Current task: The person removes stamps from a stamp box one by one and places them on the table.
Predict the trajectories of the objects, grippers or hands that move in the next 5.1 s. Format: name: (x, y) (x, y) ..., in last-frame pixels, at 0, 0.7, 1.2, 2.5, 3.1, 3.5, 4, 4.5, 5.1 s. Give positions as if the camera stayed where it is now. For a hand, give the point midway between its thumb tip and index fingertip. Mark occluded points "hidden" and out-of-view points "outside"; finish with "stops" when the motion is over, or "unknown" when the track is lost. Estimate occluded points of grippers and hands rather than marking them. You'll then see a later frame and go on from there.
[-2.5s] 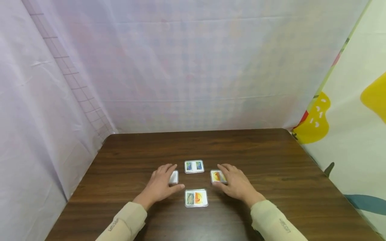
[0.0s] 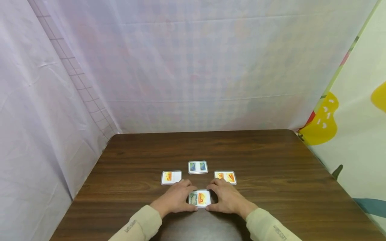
clear plastic box lid: (200, 198) (200, 198) (200, 198) (200, 198) (201, 198) (200, 197) (199, 197) (195, 193) (180, 194)
left hand: (203, 197) (203, 196) (204, 197) (204, 198) (204, 198) (204, 197) (203, 196) (198, 192) (184, 193)

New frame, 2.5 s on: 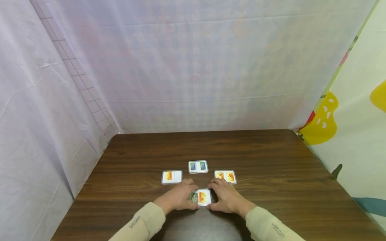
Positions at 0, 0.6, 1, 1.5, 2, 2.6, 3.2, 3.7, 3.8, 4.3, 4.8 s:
clear plastic box lid: (200, 197) (201, 197) (200, 196) (199, 196) (195, 193) (180, 193) (170, 195) (163, 197) (162, 196) (159, 197) (156, 196)
left hand: (204, 197) (204, 197) (204, 196) (203, 195) (198, 191) (185, 192) (174, 193) (168, 195) (167, 195) (164, 195) (161, 194)

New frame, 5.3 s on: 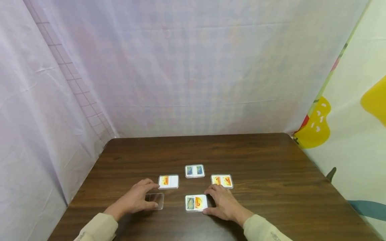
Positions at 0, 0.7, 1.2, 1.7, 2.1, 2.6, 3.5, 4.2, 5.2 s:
left hand: (166, 193) (182, 191) (191, 190) (194, 192) (195, 193) (195, 195) (194, 195) (194, 195) (192, 192)

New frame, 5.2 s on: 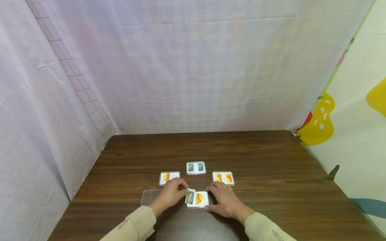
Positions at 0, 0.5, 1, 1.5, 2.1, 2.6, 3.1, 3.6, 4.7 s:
gray-green stamp: (189, 197) (188, 191) (176, 191) (172, 196) (172, 196) (171, 196) (172, 197) (172, 197) hidden
left hand: (194, 189) (191, 187) (179, 187) (176, 193) (175, 190) (174, 190) (175, 187) (184, 185) (202, 190)

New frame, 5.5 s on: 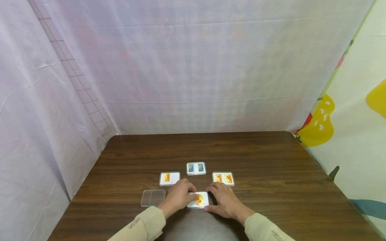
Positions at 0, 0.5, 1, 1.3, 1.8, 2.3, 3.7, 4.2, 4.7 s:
orange and yellow stamp: (200, 199) (199, 199) (199, 199) (199, 198) (198, 196) (199, 196) (187, 188) (180, 192) (180, 195)
left hand: (202, 193) (202, 194) (201, 193) (202, 193) (202, 192) (202, 191) (190, 186) (182, 189) (182, 191)

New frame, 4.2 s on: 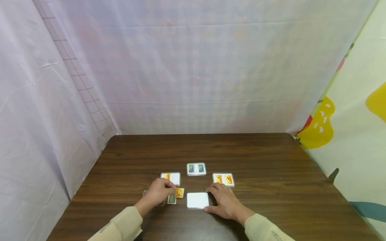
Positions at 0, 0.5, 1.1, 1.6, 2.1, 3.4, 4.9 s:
left hand: (182, 189) (183, 191) (183, 190) (185, 188) (183, 189) (171, 189) (157, 197)

